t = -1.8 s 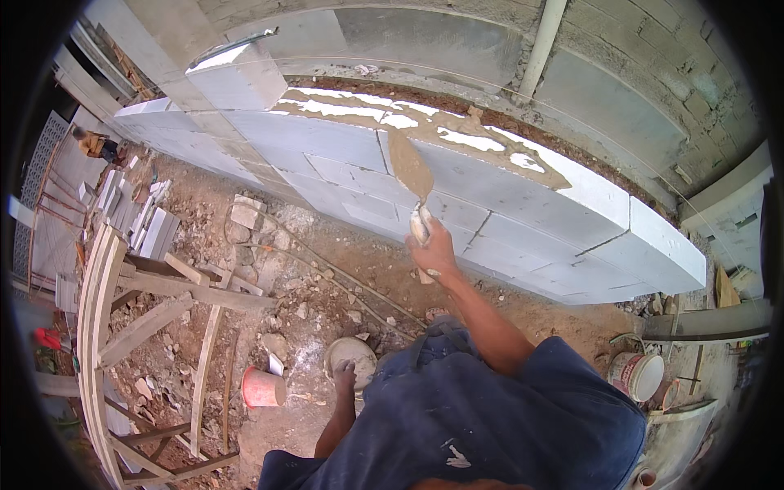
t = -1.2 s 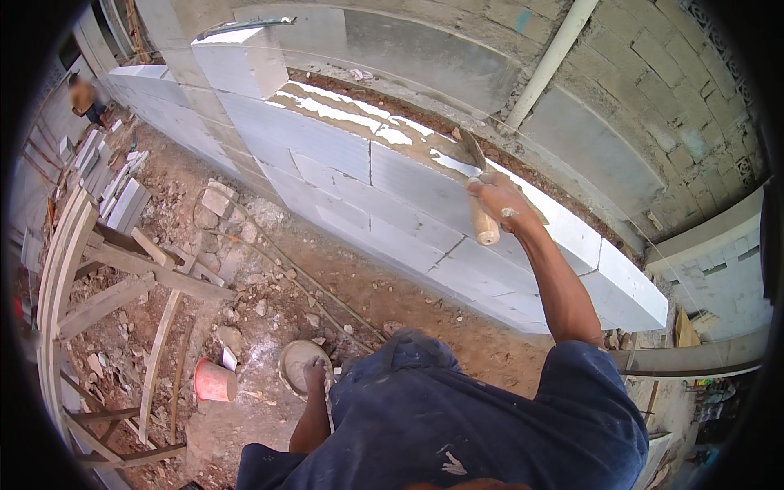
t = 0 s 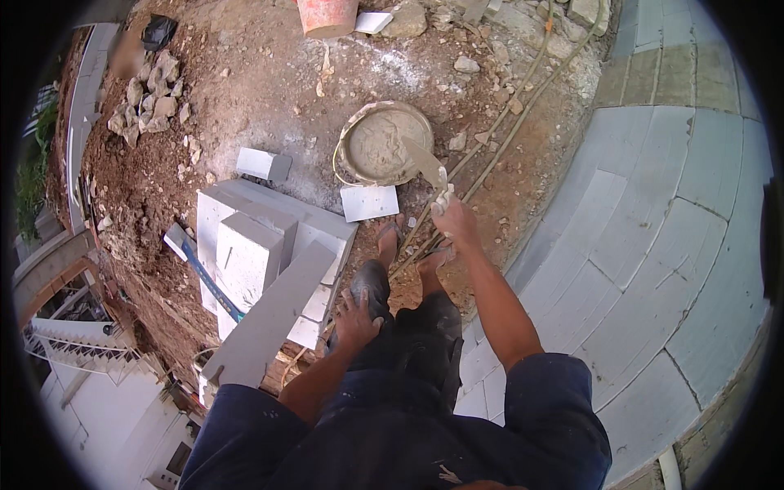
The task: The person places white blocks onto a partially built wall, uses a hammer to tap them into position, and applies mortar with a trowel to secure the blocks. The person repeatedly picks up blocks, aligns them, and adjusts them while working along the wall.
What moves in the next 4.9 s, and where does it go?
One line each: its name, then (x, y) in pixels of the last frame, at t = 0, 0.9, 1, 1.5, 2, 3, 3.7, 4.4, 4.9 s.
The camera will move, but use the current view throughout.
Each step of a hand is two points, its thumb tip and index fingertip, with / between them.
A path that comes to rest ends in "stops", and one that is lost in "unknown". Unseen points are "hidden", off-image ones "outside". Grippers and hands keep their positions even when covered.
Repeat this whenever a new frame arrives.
mortar trowel: (434, 175) (393, 179) (419, 218) outside outside (429, 146) (384, 179) outside outside
left hand: (381, 320)/(363, 289) (386, 316)/(374, 285) (384, 297)/(377, 275) (431, 150)/(429, 145) (472, 241)/(475, 232) (394, 325)/(362, 289) (379, 316)/(358, 280) (404, 191)/(405, 181) (494, 321)/(503, 301)
right hand: (437, 208)/(446, 203) (406, 223)/(416, 217) (433, 282)/(444, 268) outside (484, 488)/outside (440, 172)/(442, 166) (398, 214)/(406, 210) outside outside

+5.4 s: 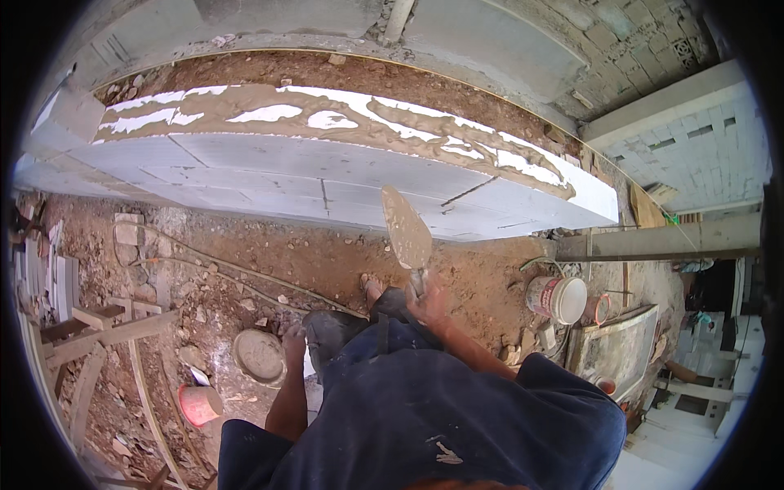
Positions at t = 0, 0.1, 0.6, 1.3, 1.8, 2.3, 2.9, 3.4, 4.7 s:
mortar trowel: (410, 245) (373, 258) (250, 331) (253, 354) (295, 259) (611, 208) (588, 228) (405, 264) (263, 349)
left hand: (304, 330)/(300, 327) (321, 339)/(314, 338) (364, 343)/(349, 360) (355, 347)/(338, 361) (295, 354)/(288, 354) (265, 261)/(259, 255) (259, 283)/(255, 282) (324, 327)/(314, 321) (345, 353)/(328, 357)
right hand: (412, 285)/(419, 267) (387, 293)/(390, 275) (265, 321)/(262, 316) (257, 346)/(265, 342) (366, 287)/(353, 257) (618, 241)/(622, 227) (559, 254)/(575, 246) (423, 296)/(428, 280) (290, 347)/(291, 334)

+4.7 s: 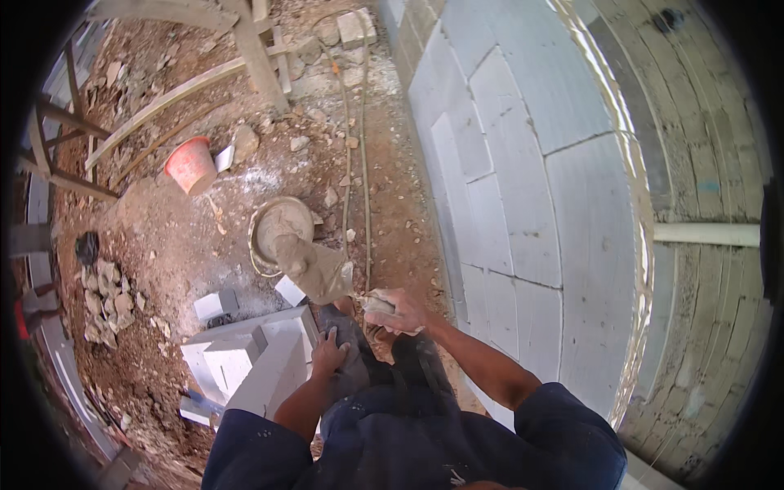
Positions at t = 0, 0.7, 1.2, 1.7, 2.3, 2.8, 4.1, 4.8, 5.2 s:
mortar trowel: (333, 281) (588, 477) (570, 487) (551, 435) (585, 455) (629, 404) (301, 230) stops
large white block: (270, 377) (270, 377) (270, 377) (270, 377) (270, 377) (270, 377) (270, 377) (286, 426) (251, 385)
left hand: (347, 346)/(330, 328) (431, 267)/(431, 254) (360, 272)/(357, 261) (421, 295)/(417, 284) (346, 290)/(344, 291) (381, 311)/(376, 301) (356, 360)/(351, 358) (320, 417)/(320, 408) (272, 385)/(274, 367)
right hand: (367, 320)/(368, 304) outside outside (541, 448)/(551, 458) (602, 476)/(589, 476) (608, 438)/(619, 430) (322, 291)/(309, 266) (318, 374)/(276, 362) (328, 368)/(293, 315)

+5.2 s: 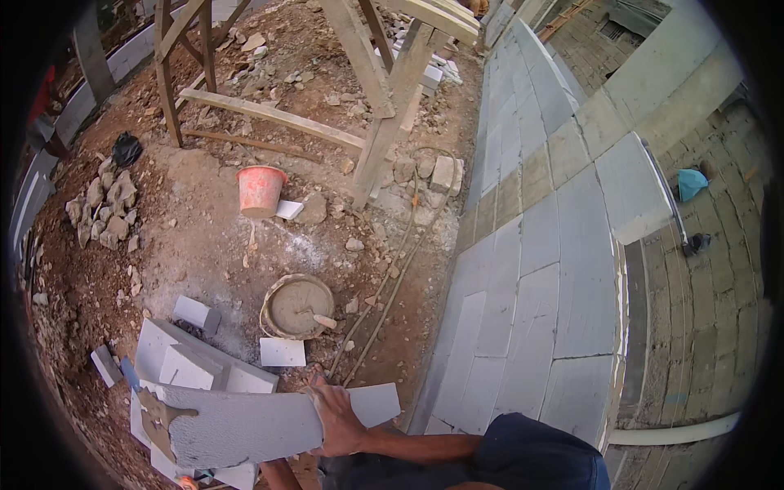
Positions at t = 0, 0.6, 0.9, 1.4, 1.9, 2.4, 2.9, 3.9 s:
large white block: (263, 423) (476, 321) (661, 399) hidden (702, 426) (663, 398) (654, 376) (647, 340)
left hand: (230, 418)/(237, 404) (370, 307)/(392, 296) (547, 407)/(517, 410) (704, 442)/(666, 394) (682, 421)/(664, 426) (631, 418)/(609, 414) (617, 403)/(596, 392) (610, 359)/(596, 357)
right hand: (308, 443)/(311, 387) (447, 444)/(536, 386) outside/(681, 458) unknown

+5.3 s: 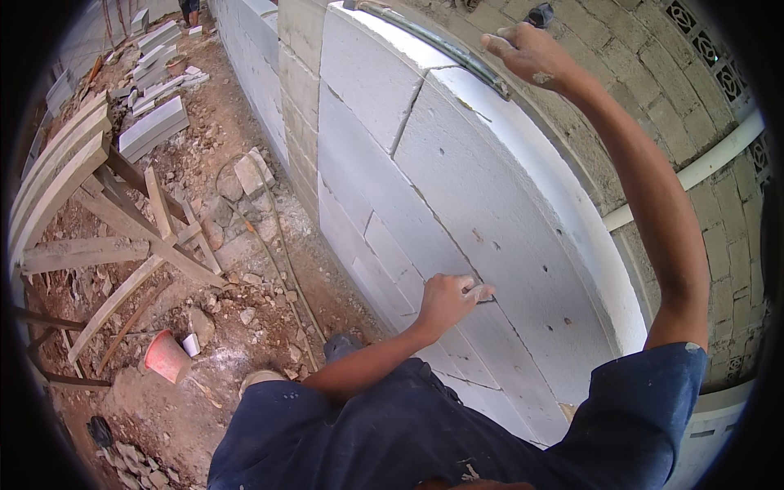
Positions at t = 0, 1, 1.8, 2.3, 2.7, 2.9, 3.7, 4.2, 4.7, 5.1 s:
large white block: (521, 233) (553, 280) (538, 227) (601, 320) (588, 331) (588, 326) (586, 325) (560, 294) (563, 292) (564, 285)
metal-handled hatchet hammer: (441, 47) hidden (583, 211) (686, 456) outside (528, 473) (552, 479) (553, 470) (541, 474) (598, 477)
left hand: (487, 289)/(452, 298) (554, 312)/(610, 263) (584, 308)/(598, 286) (566, 309)/(628, 305) (565, 307)/(614, 331) (566, 305)/(614, 333) (568, 311)/(616, 331) (567, 317)/(616, 336) (564, 315)/(616, 319) (539, 290)/(584, 248)

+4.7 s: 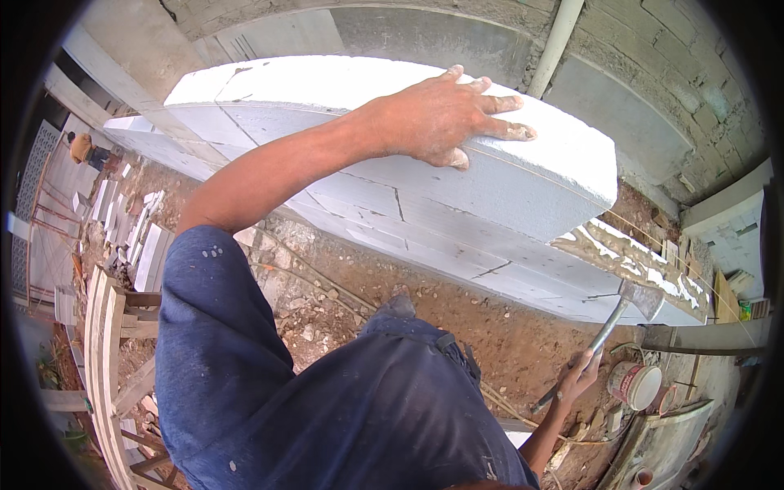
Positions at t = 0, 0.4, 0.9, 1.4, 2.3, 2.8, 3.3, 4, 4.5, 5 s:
large white block: (429, 141) (411, 135) (373, 119) (370, 112) (467, 152) (461, 139) (396, 119) (417, 127) (456, 144) (462, 147)
metal-handled hatchet hammer: (604, 334) (663, 316) outside (338, 22) (627, 182) (647, 143) (548, 6) (710, 161) (631, 344) (608, 284)
left hand: (457, 158)/(520, 123) (396, 157)/(396, 94) (365, 151)/(359, 92) (369, 154)/(371, 93) (339, 151)/(406, 117) (351, 150)/(421, 112) (409, 160)/(435, 109) (411, 161)/(418, 104) (389, 139)/(438, 90) (390, 138)/(438, 90)
right hand: (591, 350)/(587, 344) (655, 336)/(649, 320) (552, 20)/(565, 28) (373, 9)/(410, 22) (657, 212)/(655, 223) (667, 190)/(665, 228) (585, 37)/(598, 75) (704, 217)/(695, 186) (637, 335)/(632, 332) (601, 276)/(594, 277)

